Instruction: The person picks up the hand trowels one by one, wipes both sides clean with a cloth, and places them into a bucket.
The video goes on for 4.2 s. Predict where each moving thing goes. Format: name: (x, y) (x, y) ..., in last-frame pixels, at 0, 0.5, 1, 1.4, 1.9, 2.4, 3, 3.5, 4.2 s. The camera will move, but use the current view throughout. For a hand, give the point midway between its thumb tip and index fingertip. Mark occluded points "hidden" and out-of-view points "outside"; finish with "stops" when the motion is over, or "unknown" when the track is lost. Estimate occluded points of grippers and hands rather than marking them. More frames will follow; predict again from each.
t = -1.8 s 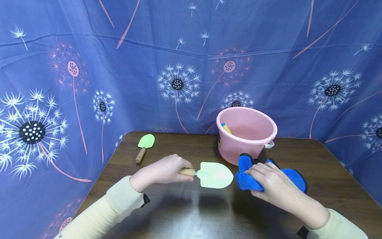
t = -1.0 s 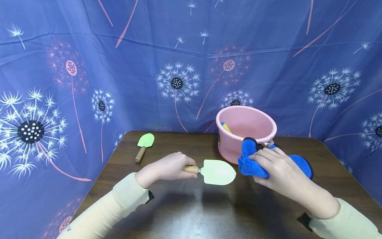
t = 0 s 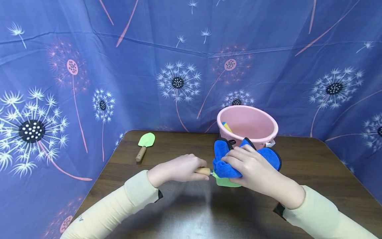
light green hand trowel with wooden handle: (215, 175) (208, 172) (210, 173) (213, 174) (211, 174) (207, 174) (204, 175) (201, 169) (204, 151)
blue cloth with black trim: (245, 158) (242, 165) (244, 166) (248, 167) (254, 168) (259, 169) (263, 171) (261, 174) (250, 180)
left hand: (209, 179) (210, 178) (208, 179) (206, 179) (202, 179) (199, 180) (195, 182) (192, 176) (196, 160)
right hand: (229, 173) (225, 180) (227, 181) (231, 182) (237, 181) (241, 181) (249, 178) (253, 176) (249, 171)

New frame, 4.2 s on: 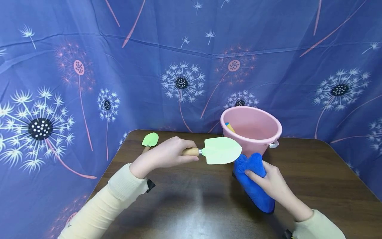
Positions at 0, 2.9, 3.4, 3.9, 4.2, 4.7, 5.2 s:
light green hand trowel with wooden handle: (208, 151) (224, 165) (219, 167) (214, 169) (213, 170) (209, 171) (205, 169)
blue cloth with black trim: (254, 181) hidden hidden (242, 189) (246, 189) (251, 188) (254, 186)
left hand: (199, 160) (214, 173) (210, 175) (205, 178) (203, 179) (199, 178) (195, 177)

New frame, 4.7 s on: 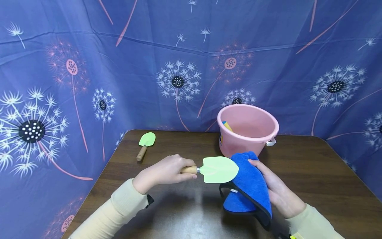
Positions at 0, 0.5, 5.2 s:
light green hand trowel with wooden handle: (206, 170) (202, 168) (214, 172)
left hand: (196, 178) (192, 177) (205, 179)

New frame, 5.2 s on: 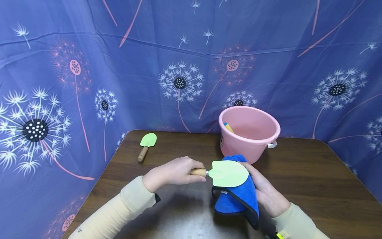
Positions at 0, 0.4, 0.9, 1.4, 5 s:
light green hand trowel with wooden handle: (215, 173) (214, 174) (211, 175) (206, 174) (223, 171)
left hand: (207, 181) (204, 182) (201, 183) (197, 182) (214, 179)

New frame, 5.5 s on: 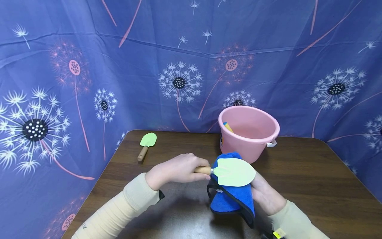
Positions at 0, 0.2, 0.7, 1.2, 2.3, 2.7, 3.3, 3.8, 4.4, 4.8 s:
light green hand trowel with wooden handle: (220, 171) (219, 171) (215, 172) (213, 173) (204, 162) (204, 148) (215, 131) (227, 121) (236, 119) (243, 124)
blue cloth with black trim: hidden hidden (243, 190) (252, 188) (262, 183) (266, 181) (260, 179) (254, 182) (249, 180) (249, 180)
left hand: (211, 178) (209, 179) (205, 179) (203, 180) (195, 169) (195, 156) (206, 136) (221, 127) (231, 121) (238, 121)

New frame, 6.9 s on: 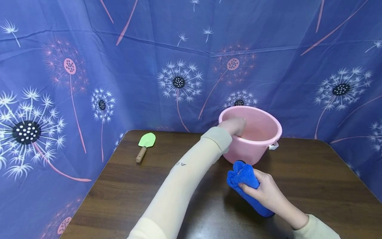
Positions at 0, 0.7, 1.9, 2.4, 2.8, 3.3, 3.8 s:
blue cloth with black trim: (248, 186) (252, 184) (259, 183) stops
left hand: (243, 133) (241, 125) (170, 147) (150, 152) (144, 152) stops
right hand: (245, 181) (250, 180) (260, 181) (263, 183) stops

